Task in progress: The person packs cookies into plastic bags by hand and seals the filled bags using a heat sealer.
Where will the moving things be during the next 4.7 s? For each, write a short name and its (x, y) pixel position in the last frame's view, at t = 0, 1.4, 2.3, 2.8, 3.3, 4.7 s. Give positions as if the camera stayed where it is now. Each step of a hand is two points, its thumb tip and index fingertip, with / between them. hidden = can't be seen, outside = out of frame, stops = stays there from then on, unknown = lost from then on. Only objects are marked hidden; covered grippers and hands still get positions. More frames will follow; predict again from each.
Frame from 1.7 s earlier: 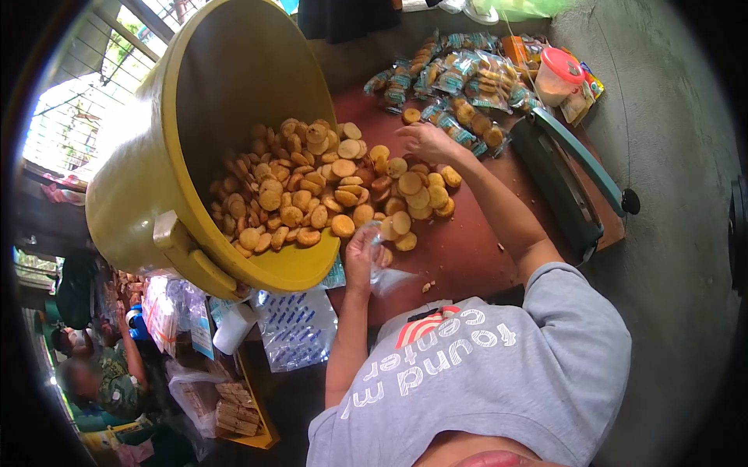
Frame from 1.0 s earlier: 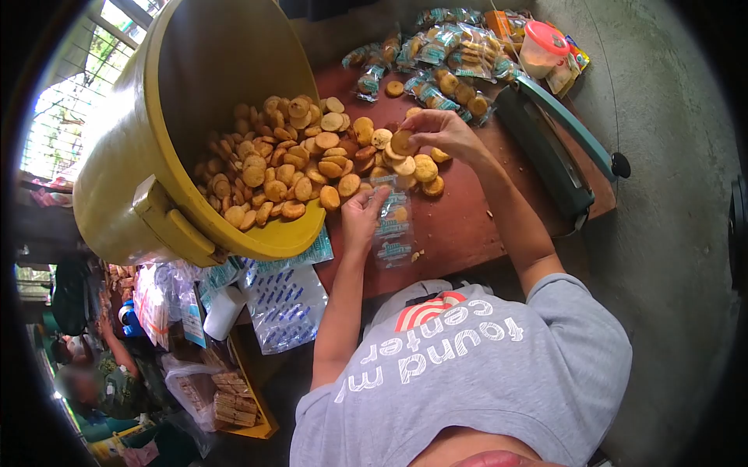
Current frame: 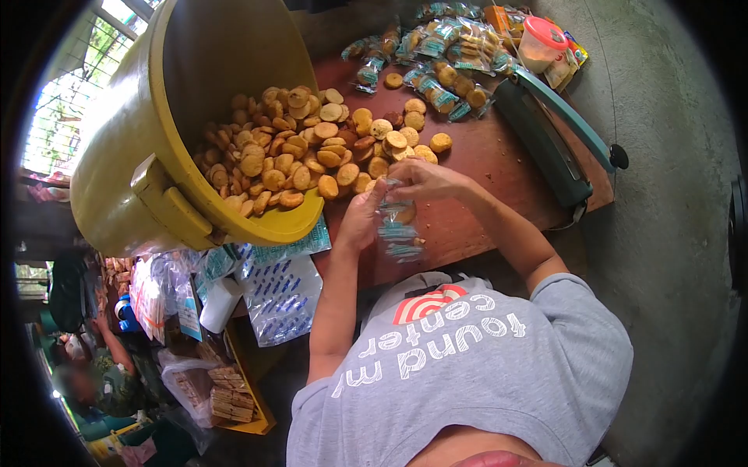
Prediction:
clear cookie bag with teal print: (399, 222) (388, 205) (411, 213) (411, 210) (405, 203) (405, 198)
round golden cookie: hidden (415, 120) (421, 135) (411, 172) (402, 193) hidden
round golden cookie: hidden hidden hidden hidden (430, 140) (409, 161)
left hand: (387, 185)/(397, 183) (399, 210)/(397, 194) (425, 211)/(424, 195) (423, 205)/(422, 189) (417, 200)/(416, 188) (424, 204)/(415, 185)
right hand: (388, 197)/(390, 191) (423, 127)/(416, 108) (433, 134)/(429, 124) (418, 178)/(416, 175) (433, 141)/(430, 126) (407, 158)/(401, 152)

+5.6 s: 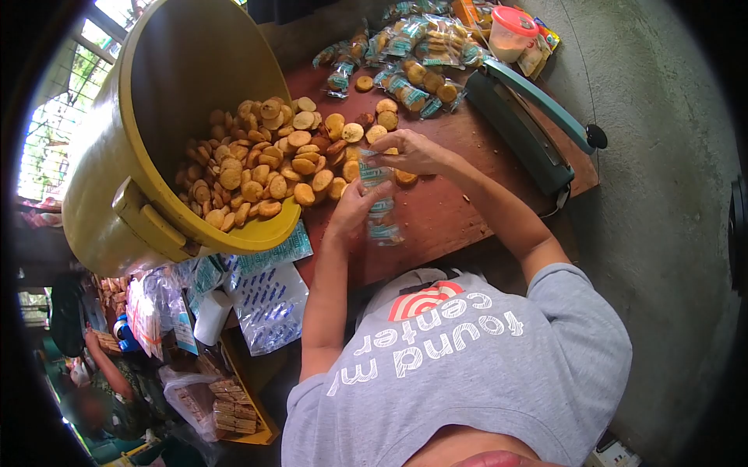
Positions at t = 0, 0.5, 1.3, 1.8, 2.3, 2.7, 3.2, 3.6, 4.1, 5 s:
clear cookie bag with teal print: (379, 198) (374, 195) (404, 182) (514, 157) (518, 149) (520, 149) (518, 150) (436, 168) (385, 92) hidden
left hand: (390, 189)/(387, 180) (391, 195)/(384, 182) (412, 156)/(416, 159) (522, 157)/(516, 156) (548, 129)/(538, 143) (526, 141)/(517, 154) (521, 151)/(512, 154) (429, 189)/(427, 173) (248, 266)/(240, 271) (323, 230)/(322, 229)
right hand: (369, 164)/(369, 164) (396, 158)/(385, 143) (403, 148)/(402, 145) (570, 122)/(572, 111) (573, 130)/(576, 125) (576, 139)/(572, 129) (579, 133)/(579, 121) (436, 158)/(433, 131) (394, 90)/(389, 72) (356, 179)/(355, 166)

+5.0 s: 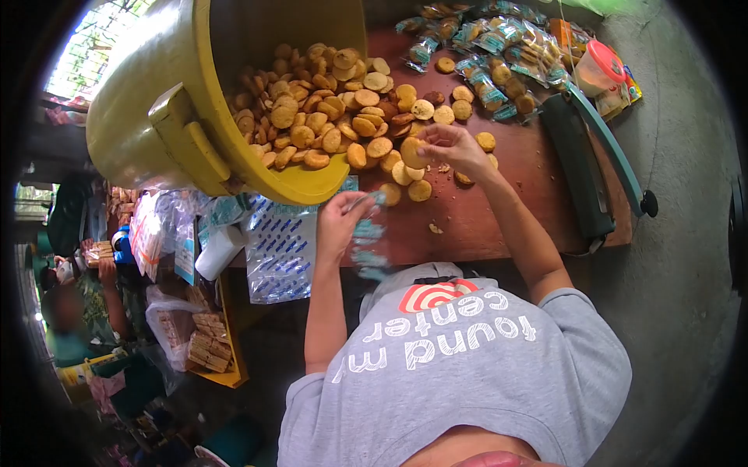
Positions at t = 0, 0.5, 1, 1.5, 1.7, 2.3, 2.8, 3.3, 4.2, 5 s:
clear cookie bag with teal print: (369, 236) (398, 219) (419, 208) (428, 179) (434, 177) (440, 188) (431, 172) (436, 181) (437, 182) (433, 165)
round golden cookie: (414, 152) (418, 163) (424, 188) hidden hidden hidden hidden hidden hidden hidden
round golden cookie: (485, 141) (485, 141) (485, 141) (479, 142) (468, 113) (443, 182) hidden hidden hidden hidden
round golden cookie: (464, 177) (464, 177) (464, 177) (464, 177) (464, 177) (464, 177) (466, 135) (443, 161) hidden hidden
round golden cookie: (491, 162) (491, 162) (491, 162) (491, 162) (491, 162) (491, 162) (491, 162) (491, 162) (441, 165) (432, 160)
round golden cookie: (462, 110) (462, 110) (462, 110) (462, 110) (462, 110) (462, 110) (462, 110) (462, 110) (462, 110) (441, 127)
left hand: (371, 200)/(369, 198) (416, 184)/(415, 170) (421, 170)/(414, 153) (438, 185)/(439, 172) (441, 186)/(443, 170) (443, 184)/(447, 174) (448, 195)/(438, 161) (451, 194)/(447, 173) (454, 189)/(450, 169) (450, 179)/(445, 165)
right hand: (419, 159)/(420, 145) (420, 157)/(416, 147) (422, 174)/(422, 172) (475, 139)/(480, 124) (476, 115)/(473, 105) (435, 150)/(436, 141) (470, 140)/(468, 130) (443, 151)/(440, 147) (450, 149)/(446, 147) (458, 118)/(449, 111)

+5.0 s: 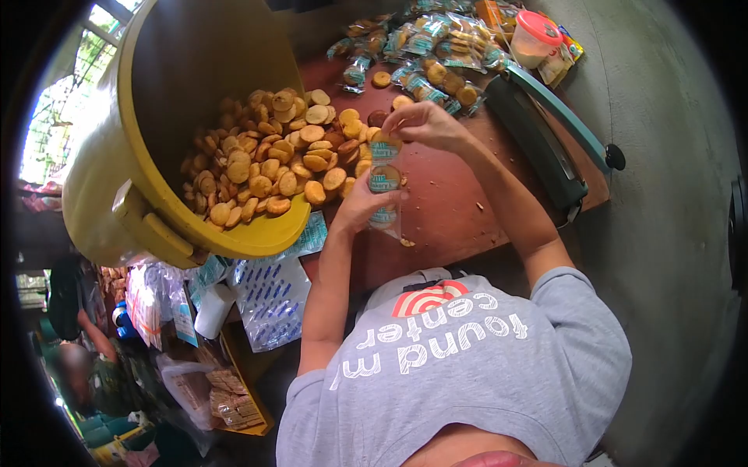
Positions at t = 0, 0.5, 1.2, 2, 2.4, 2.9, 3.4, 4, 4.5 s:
clear cookie bag with teal print: (385, 184) (427, 180) (476, 174) (487, 174) (480, 171) (476, 176) (491, 176) (544, 156) (534, 161)
teal heat sealer: (545, 132) (545, 132) (545, 132) (545, 132) (545, 132) (545, 132) (545, 132) (542, 134) (530, 135)
round golden cookie: (386, 144) (431, 163) hidden hidden hidden hidden hidden hidden hidden
round golden cookie: hidden hidden (517, 145) (518, 164) (518, 164) (520, 129) (508, 154) hidden hidden
left hand: (404, 194)/(398, 180) (437, 159)/(441, 161) (487, 200)/(484, 159) (492, 206)/(488, 147) (491, 198)/(487, 160) (487, 195)/(483, 170) (503, 167)/(500, 169) (567, 148)/(557, 161) (544, 162)/(531, 164)
right hand: (397, 132)/(387, 128) (435, 149)/(431, 141) (530, 139)/(524, 138) (509, 139)/(508, 136) (501, 137)/(495, 134) (517, 123)/(515, 118) (505, 147)/(498, 148) (610, 119)/(613, 113) (596, 156)/(591, 146)

